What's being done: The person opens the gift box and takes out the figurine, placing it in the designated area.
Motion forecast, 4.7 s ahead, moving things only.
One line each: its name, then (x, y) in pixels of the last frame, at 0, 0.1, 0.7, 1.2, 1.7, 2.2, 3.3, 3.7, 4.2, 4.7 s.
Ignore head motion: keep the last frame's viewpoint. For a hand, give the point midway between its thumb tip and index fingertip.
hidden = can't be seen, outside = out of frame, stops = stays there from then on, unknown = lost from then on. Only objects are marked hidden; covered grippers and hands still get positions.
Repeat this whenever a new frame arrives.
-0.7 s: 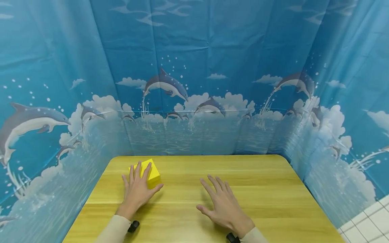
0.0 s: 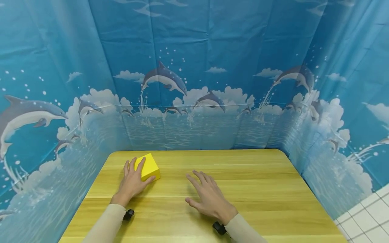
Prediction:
yellow box lid: (145, 166) (146, 166) (155, 172) (166, 178) (173, 184) (180, 189) (194, 196) (197, 196) (203, 195) (205, 193)
yellow gift box base: (148, 173) (149, 173) (157, 180) (167, 186) (174, 191) (181, 196) (194, 203) (198, 203) (203, 201) (206, 200)
left hand: (155, 167) (156, 167) (166, 174) (176, 179) (180, 185) (188, 191) (203, 198) (206, 199) (212, 198) (215, 195)
right hand: (191, 186) (189, 187) (177, 186) (178, 185) (183, 191) (191, 197) (207, 205) (210, 205) (217, 204) (219, 200)

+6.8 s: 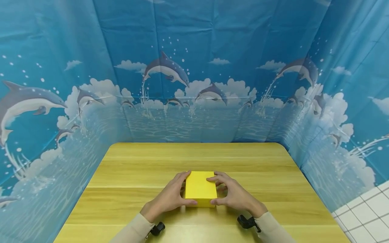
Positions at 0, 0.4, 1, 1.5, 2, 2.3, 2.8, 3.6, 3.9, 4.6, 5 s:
yellow box lid: (201, 185) (201, 184) (197, 177) (192, 173) (184, 171) (180, 168) (174, 167) (160, 167) (158, 172) (158, 180) (158, 181)
left hand: (200, 185) (200, 183) (196, 177) (192, 173) (184, 165) (177, 161) (170, 161) (157, 163) (155, 169) (155, 178) (168, 177)
right hand: (213, 190) (213, 188) (210, 181) (205, 175) (197, 169) (197, 165) (192, 163) (178, 166) (175, 172) (175, 186) (181, 185)

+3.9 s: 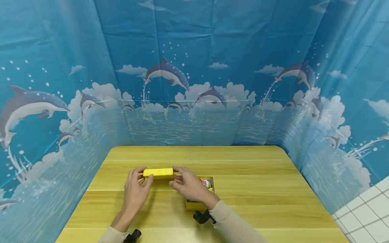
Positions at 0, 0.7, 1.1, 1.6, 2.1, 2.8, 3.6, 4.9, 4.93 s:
yellow box lid: (159, 174) (159, 183) stops
left hand: (156, 172) (156, 181) (168, 180) (185, 181) (199, 187) (204, 189) stops
right hand: (176, 174) (175, 189) (181, 188) (193, 183) (204, 181) (202, 191) (200, 194) stops

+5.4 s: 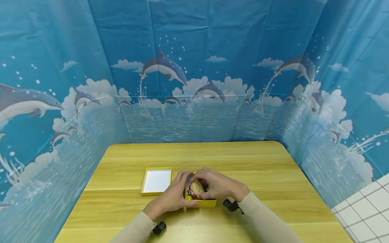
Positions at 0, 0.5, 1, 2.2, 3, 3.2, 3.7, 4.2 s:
pink bear figurine: (196, 188) (197, 186) (201, 182) (216, 173) (221, 174) (221, 175) stops
right hand: (199, 189) (202, 185) (204, 182) (219, 174) (224, 175) stops

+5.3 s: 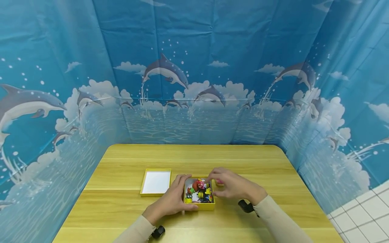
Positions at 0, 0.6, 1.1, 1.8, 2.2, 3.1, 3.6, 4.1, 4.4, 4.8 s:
black and yellow figurine: (204, 194) (204, 194) (204, 194) (203, 194) (203, 193) (202, 192) (203, 189) (205, 186) (206, 185) (208, 183)
right hand: (214, 189) (210, 195) (207, 196) (206, 198) (207, 197) (208, 189) (210, 185) (212, 181) (213, 181) (214, 178)

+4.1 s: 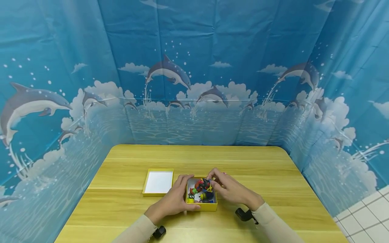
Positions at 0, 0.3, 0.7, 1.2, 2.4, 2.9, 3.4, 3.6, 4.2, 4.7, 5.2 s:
black and yellow figurine: (207, 186) (208, 185) (210, 183) (210, 180) (218, 173) (224, 171) (228, 171) (230, 171) (236, 172) (240, 175) (241, 177)
right hand: (214, 181) (216, 181) (216, 178) (217, 175) (223, 172) (228, 171) (233, 170) (234, 170) (240, 170) (243, 174) (245, 177)

